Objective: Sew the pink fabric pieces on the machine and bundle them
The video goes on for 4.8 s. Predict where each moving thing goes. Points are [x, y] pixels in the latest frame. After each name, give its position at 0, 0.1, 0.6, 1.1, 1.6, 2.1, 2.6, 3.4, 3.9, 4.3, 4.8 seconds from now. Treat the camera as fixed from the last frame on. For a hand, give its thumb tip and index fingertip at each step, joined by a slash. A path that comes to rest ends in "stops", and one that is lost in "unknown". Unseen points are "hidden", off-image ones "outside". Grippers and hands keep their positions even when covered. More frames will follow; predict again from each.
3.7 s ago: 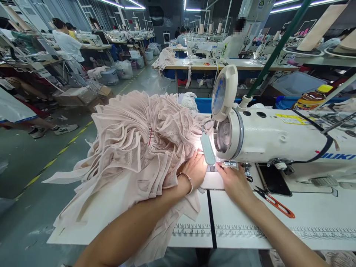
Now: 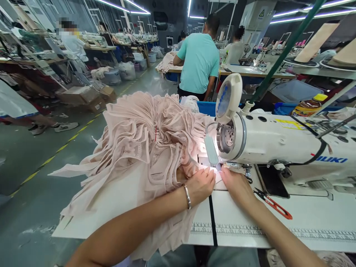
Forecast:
pink fabric piece: [196, 168] [194, 167] [196, 170] [196, 169] [198, 166] [199, 165] [199, 164] stops
left hand: [212, 179]/[214, 175] [209, 175]/[212, 171] [213, 186]/[218, 178] [212, 180]/[214, 178] [217, 188]/[220, 178] [216, 185]/[221, 176] [216, 180]/[219, 174] [208, 173]/[207, 177] [209, 173]/[211, 172] [212, 178]/[213, 178] [212, 177]/[213, 178]
right hand: [224, 173]/[224, 174] [221, 174]/[222, 175] [223, 175]/[222, 178] [220, 181]/[216, 173] [228, 177]/[215, 169] [230, 176]/[216, 166] [228, 175]/[215, 167] [228, 175]/[216, 172] [230, 176]/[217, 170] [222, 177]/[219, 177] [224, 175]/[220, 178]

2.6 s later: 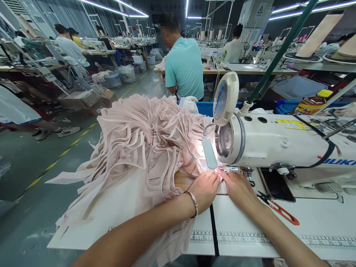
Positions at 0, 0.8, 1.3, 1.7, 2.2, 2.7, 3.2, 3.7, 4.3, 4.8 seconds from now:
pink fabric piece: [199, 167] [197, 163] [198, 163] [198, 164] [198, 165] [198, 163] [197, 162] [197, 158] [198, 159] [198, 156]
left hand: [216, 184]/[220, 177] [208, 177]/[208, 181] [209, 176]/[211, 175] [212, 182]/[214, 182] [212, 180]/[213, 181] [209, 180]/[210, 181] [205, 179]/[211, 178] [211, 182]/[210, 173] [212, 181]/[207, 174] [209, 175]/[207, 169]
right hand: [229, 178]/[216, 170] [229, 178]/[216, 175] [231, 180]/[217, 173] [223, 180]/[220, 180] [224, 179]/[221, 181] [230, 183]/[217, 183] [229, 183]/[217, 182] [230, 182]/[216, 176] [230, 180]/[216, 171] [231, 175]/[221, 172]

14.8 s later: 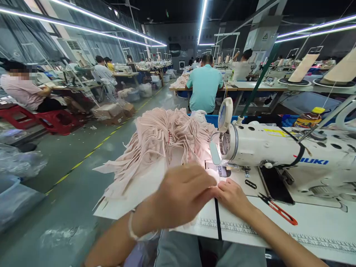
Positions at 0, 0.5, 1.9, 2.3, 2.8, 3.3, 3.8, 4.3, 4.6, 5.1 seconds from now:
pink fabric piece: [207, 168] [206, 173] [205, 173] [206, 174] [208, 176] [208, 175] [204, 174] [207, 172] [206, 170] [206, 169]
left hand: [210, 189]/[209, 190] [200, 189]/[214, 178] [212, 183]/[217, 183] [217, 184]/[219, 183] [218, 190]/[224, 183] [221, 188]/[224, 181] [215, 184]/[215, 190] [222, 185]/[225, 180] [221, 184]/[224, 180] [219, 181]/[224, 178]
right hand: [213, 188]/[215, 192] [236, 185]/[232, 185] [235, 181]/[231, 182] [227, 177]/[227, 179] [229, 182]/[228, 183] [227, 185]/[223, 179] [230, 180]/[221, 176] [234, 181]/[221, 173] stops

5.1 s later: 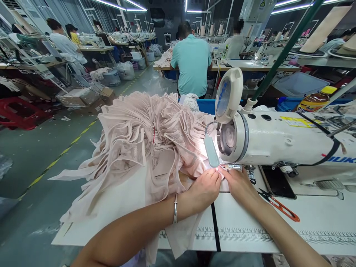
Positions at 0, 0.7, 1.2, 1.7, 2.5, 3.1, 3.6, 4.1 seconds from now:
pink fabric piece: [199, 165] [197, 162] [198, 160] [198, 161] [198, 162] [197, 159] [197, 158] [198, 155]
left hand: [215, 181]/[221, 175] [208, 178]/[210, 183] [208, 177]/[209, 178] [211, 180]/[217, 181] [211, 179]/[212, 183] [201, 179]/[210, 182] [202, 178]/[213, 181] [211, 178]/[213, 175]
right hand: [231, 176]/[217, 168] [232, 176]/[217, 168] [232, 176]/[218, 171] [225, 178]/[221, 177] [229, 184]/[219, 180] [231, 180]/[219, 181] [232, 182]/[219, 181] [231, 180]/[218, 175]

